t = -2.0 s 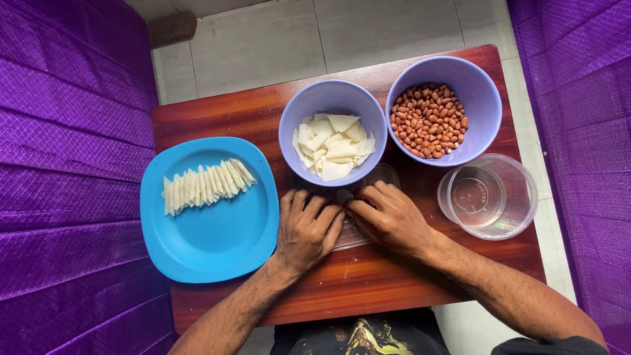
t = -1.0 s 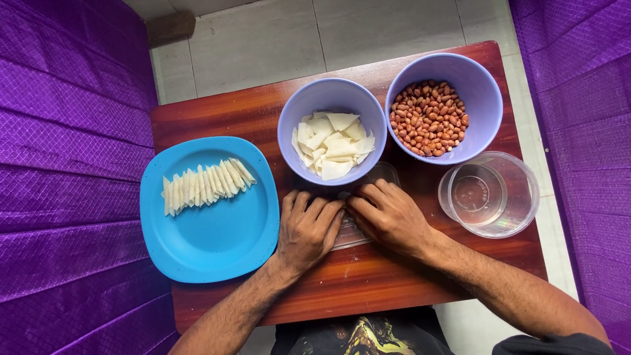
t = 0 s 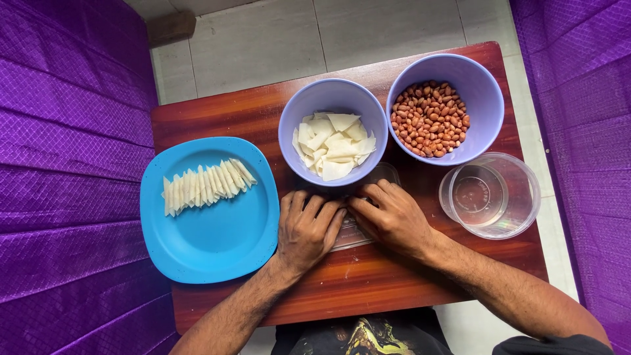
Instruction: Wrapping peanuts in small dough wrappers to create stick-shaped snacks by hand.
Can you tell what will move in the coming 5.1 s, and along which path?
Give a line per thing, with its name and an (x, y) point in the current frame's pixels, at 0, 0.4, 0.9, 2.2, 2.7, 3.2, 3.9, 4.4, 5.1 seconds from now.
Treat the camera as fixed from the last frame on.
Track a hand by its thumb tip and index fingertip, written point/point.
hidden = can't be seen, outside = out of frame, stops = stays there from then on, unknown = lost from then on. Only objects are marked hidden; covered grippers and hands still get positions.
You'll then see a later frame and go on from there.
left hand: (342, 209)/(338, 208) (341, 208)/(337, 208) (344, 210)/(339, 209) (342, 227)/(346, 224) (343, 229)/(345, 226) (341, 233)/(343, 233) (336, 227)/(340, 228) (332, 223)/(336, 227) (337, 232)/(336, 238)
right hand: (354, 206)/(350, 202) (354, 206)/(350, 202) (352, 209)/(352, 205) (357, 242)/(351, 229) (362, 235)/(357, 221) (435, 234)/(473, 198) (446, 223)/(468, 209) (353, 236)/(343, 230) (358, 245)/(345, 240)

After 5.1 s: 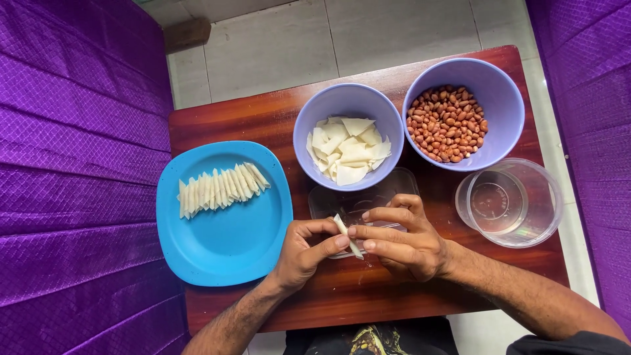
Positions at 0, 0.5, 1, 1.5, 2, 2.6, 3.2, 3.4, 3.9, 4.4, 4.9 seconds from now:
small white rolled dough wrapper: (348, 237) (350, 236) (350, 236) (350, 234) (342, 235) (319, 240) (321, 241) (326, 246) stops
left hand: (353, 238)/(352, 244) (353, 238)/(352, 246) (353, 238)/(350, 246) (353, 237)/(351, 243) (345, 236)/(344, 239) (324, 237)/(325, 243) (326, 244)/(325, 244) (327, 250)/(331, 246) (323, 253)/(328, 249) (324, 258)/(324, 251) (325, 252)/(330, 252)
right hand: (377, 253)/(363, 247) (381, 255)/(365, 249) (375, 247)/(361, 246) (374, 247)/(360, 243) (368, 237)/(364, 223) (364, 226)/(363, 223) (364, 224)/(361, 221) (366, 224)/(363, 220) (362, 226)/(372, 221) (369, 223)/(372, 217) (367, 218)/(365, 216)

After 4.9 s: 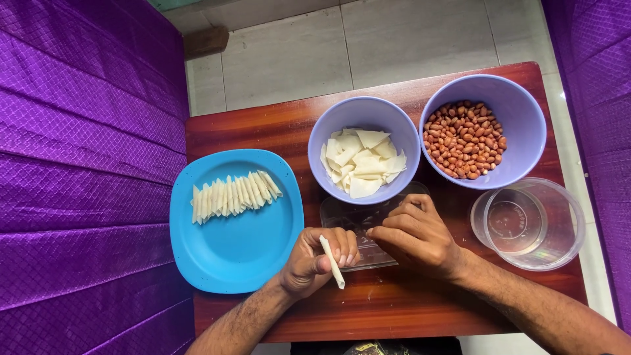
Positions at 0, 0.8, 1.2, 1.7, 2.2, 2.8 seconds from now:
small white rolled dough wrapper: (332, 261) (344, 253) (361, 251) (367, 250) (383, 241) (371, 247)
left hand: (330, 264)/(336, 263) (341, 256)/(349, 247) (360, 257)/(354, 247) (367, 255)/(359, 246) (365, 251)/(355, 244) (363, 259)/(356, 256)
right hand: (374, 230)/(372, 229) (384, 229)/(378, 219) (374, 279)/(386, 255) (375, 261)/(380, 253) (387, 245)/(401, 221) (379, 251)/(384, 213)

